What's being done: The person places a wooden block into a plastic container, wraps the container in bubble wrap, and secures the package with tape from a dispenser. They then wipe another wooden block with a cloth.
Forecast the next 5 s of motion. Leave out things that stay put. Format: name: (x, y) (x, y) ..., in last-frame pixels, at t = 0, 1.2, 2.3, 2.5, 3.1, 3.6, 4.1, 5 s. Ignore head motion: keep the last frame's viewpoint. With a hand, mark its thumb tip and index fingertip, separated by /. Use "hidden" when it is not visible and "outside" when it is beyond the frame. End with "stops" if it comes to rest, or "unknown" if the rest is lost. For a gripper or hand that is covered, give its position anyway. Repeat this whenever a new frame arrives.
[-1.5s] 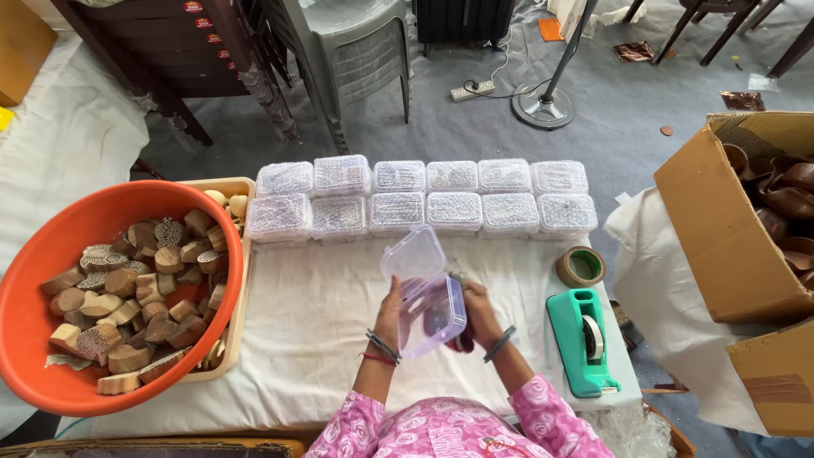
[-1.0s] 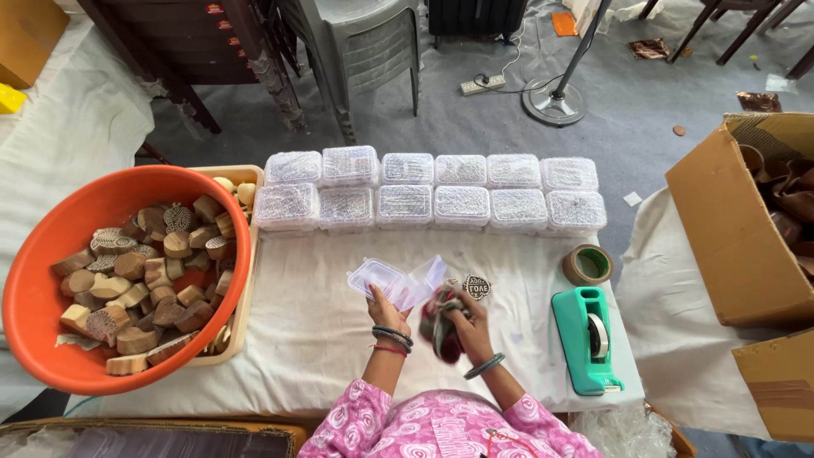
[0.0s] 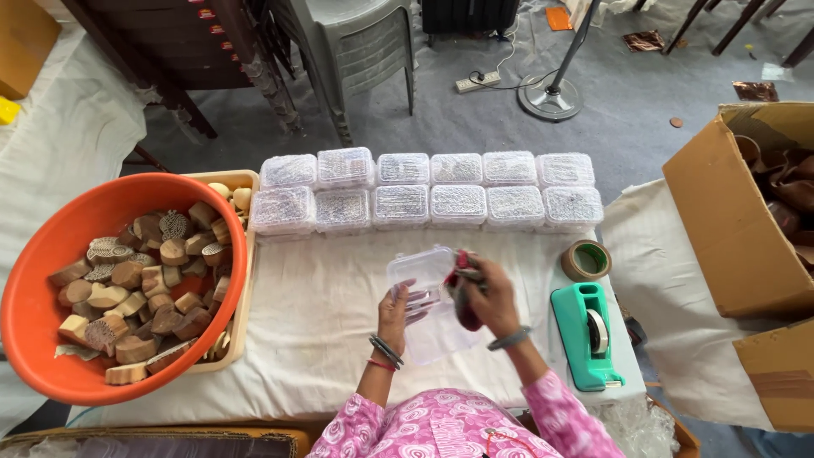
clear hinged plastic container: (432, 305) (434, 323) (430, 314) (427, 318) (415, 311) (432, 318) (428, 313) (417, 306)
red and green cloth: (463, 293) (425, 300) (430, 317) (439, 347) (444, 313) (431, 321) (451, 331) (455, 323)
left hand: (403, 287)/(415, 282) (407, 287)/(426, 299) (412, 285)/(418, 288) (406, 290)/(414, 293) (381, 287)/(401, 289) (409, 291)/(421, 292) (410, 287)/(418, 285) (383, 281)/(397, 277)
right hand: (467, 281)/(470, 257) (423, 300)/(417, 285) (429, 320)/(425, 313) (422, 328)/(416, 318) (434, 291)/(426, 283) (423, 296)/(419, 283) (445, 305)/(444, 299) (452, 301)/(448, 291)

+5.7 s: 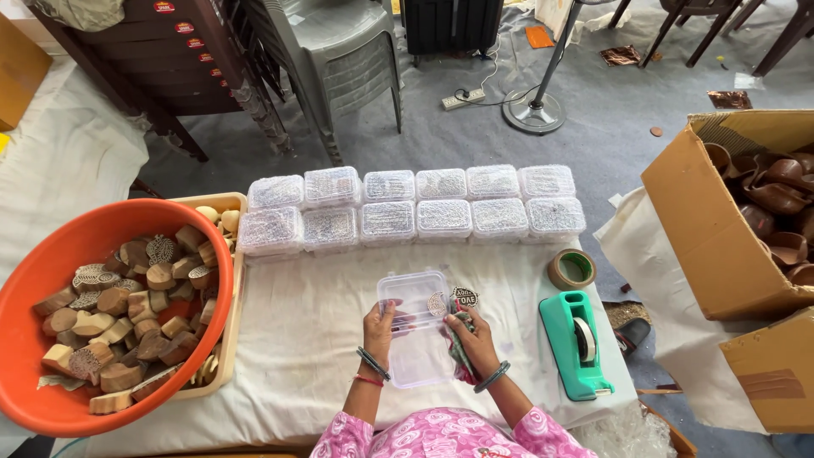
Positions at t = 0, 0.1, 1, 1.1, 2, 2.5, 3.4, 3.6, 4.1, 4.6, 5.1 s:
clear hinged plastic container: (417, 328) (407, 322) (408, 330) (407, 328) (401, 318) stops
red and green cloth: (460, 346) (462, 350) (527, 318) stops
light carved wooden block: (436, 304) (436, 304) (436, 304) (436, 304) (436, 304) (436, 304) (436, 304) (438, 313) (400, 332) stops
left hand: (392, 302)/(402, 303) (379, 301)/(389, 301) (379, 307)/(388, 303) (382, 315)/(365, 306) (407, 356)/(380, 319) (406, 350)/(379, 315) (410, 351)/(384, 315) (410, 352)/(383, 315) (411, 351)/(375, 309) (408, 353)/(384, 313) (408, 351)/(383, 318)
right hand: (450, 319)/(447, 314) (450, 323)/(448, 316) (439, 342)/(438, 336) (439, 339)/(439, 335) (452, 334)/(454, 330) (478, 316)/(479, 308) (448, 324)/(444, 294) (439, 324)/(434, 294) (406, 347)/(394, 316) (451, 316)/(450, 302) (466, 321)/(473, 293)

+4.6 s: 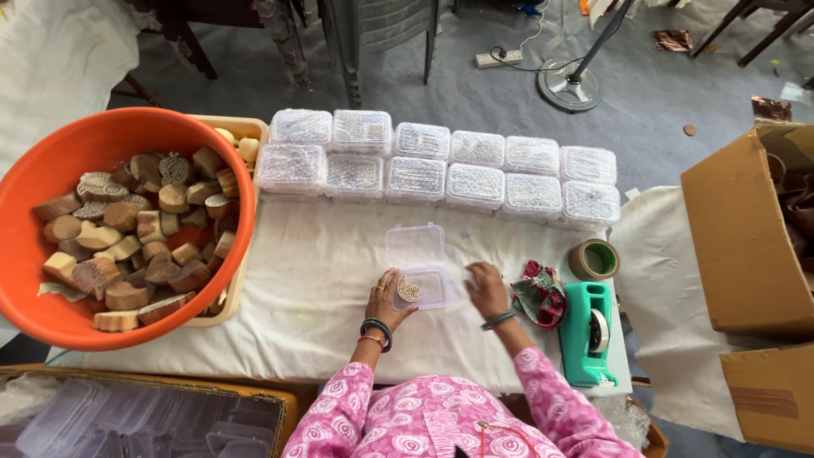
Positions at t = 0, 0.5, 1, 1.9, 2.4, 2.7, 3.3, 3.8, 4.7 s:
dark round wooden block with LOVE lettering: (488, 273) (485, 276) (440, 281) (426, 284) (425, 287) (429, 289) (429, 289) (429, 288) (437, 279)
left hand: (416, 311)/(396, 268) (416, 309)/(394, 273) (416, 309)/(394, 273) (417, 310)/(400, 276) (416, 311)/(395, 269) (417, 312)/(394, 269) (416, 311)/(379, 267) (414, 312)/(387, 267) (414, 301)/(406, 271)
right hand: (465, 281)/(466, 267) (478, 288)/(489, 261) (433, 295)/(441, 264) (431, 295)/(439, 276) (427, 296)/(427, 284) (436, 255)/(455, 226) (440, 280)/(441, 270) (441, 285)/(444, 268) (451, 287)/(457, 272)

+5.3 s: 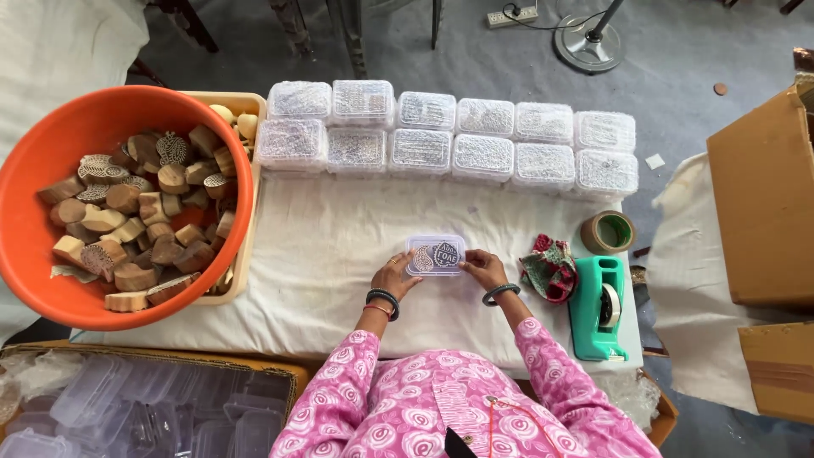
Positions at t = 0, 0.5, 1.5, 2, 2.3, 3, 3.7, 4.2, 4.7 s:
clear hinged plastic container: (435, 256) (436, 253) (440, 238) stops
light carved wooden block: (422, 260) (424, 258) (429, 240) stops
dark round wooden block with LOVE lettering: (444, 254) (445, 253) (449, 238) stops
bubble wrap sheet: hidden hidden hidden hidden hidden (589, 405) (572, 381) (517, 293) (449, 293)
left hand: (421, 280)/(414, 248) (421, 279)/(412, 249) (425, 274)/(412, 240) (424, 282)/(410, 246) (420, 280)/(407, 250) (573, 420)/(622, 384) (534, 368)/(544, 368) (453, 260)/(460, 266) (425, 263)/(431, 272)
right hand: (460, 264)/(463, 255) (460, 263)/(463, 254) (524, 360)/(525, 356) (563, 426)/(604, 426) (605, 411)/(606, 411) (589, 404)/(581, 409) (577, 393)/(578, 390) (584, 401)/(594, 391) (472, 297)/(489, 265)

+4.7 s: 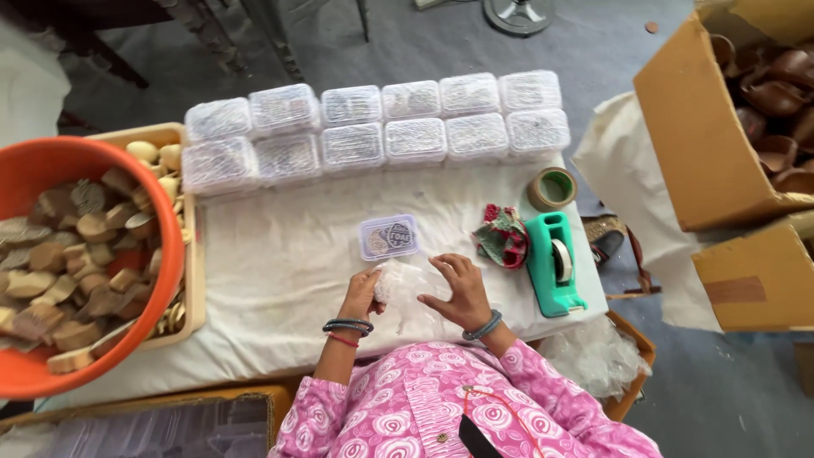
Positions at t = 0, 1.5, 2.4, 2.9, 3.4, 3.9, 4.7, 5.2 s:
bubble wrap sheet: (410, 295) (420, 276) (389, 294) (376, 301) (394, 288) (398, 261) (395, 208) (395, 238)
left hand: (381, 269)/(389, 277) (381, 265)/(381, 278) (349, 257)/(343, 276) (349, 263)/(347, 272) (353, 276)/(344, 259) (355, 225)/(347, 235) (342, 204)/(355, 193) (345, 269)/(356, 265)
right hand: (425, 296)/(434, 262) (439, 255)/(441, 240) (432, 300)/(436, 297) (404, 286)/(403, 280) (431, 233)/(433, 244) (440, 227)/(452, 204) (441, 201)/(432, 176) (464, 254)/(438, 239)

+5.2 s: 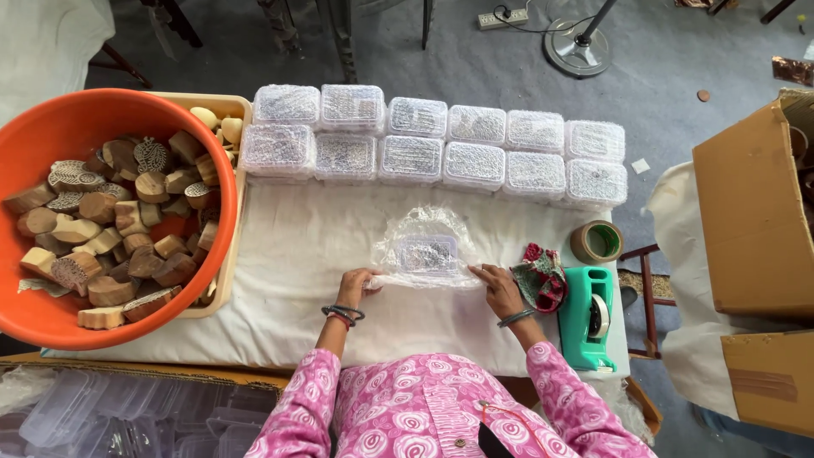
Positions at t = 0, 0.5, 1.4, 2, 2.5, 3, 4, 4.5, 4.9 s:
left hand: (371, 276)/(383, 274) (381, 285)/(378, 263) (337, 284)/(328, 269) (389, 237)/(387, 238) (380, 233)/(378, 232) (437, 257)/(425, 227) (434, 290)/(425, 234) stops
right hand: (493, 285)/(471, 265) (508, 281)/(498, 261) (411, 274)/(419, 239) (411, 269)/(419, 235) (412, 270)/(418, 236) (421, 272)/(422, 238) (474, 257)/(475, 251) (484, 258)/(478, 245) (500, 243)/(514, 236)

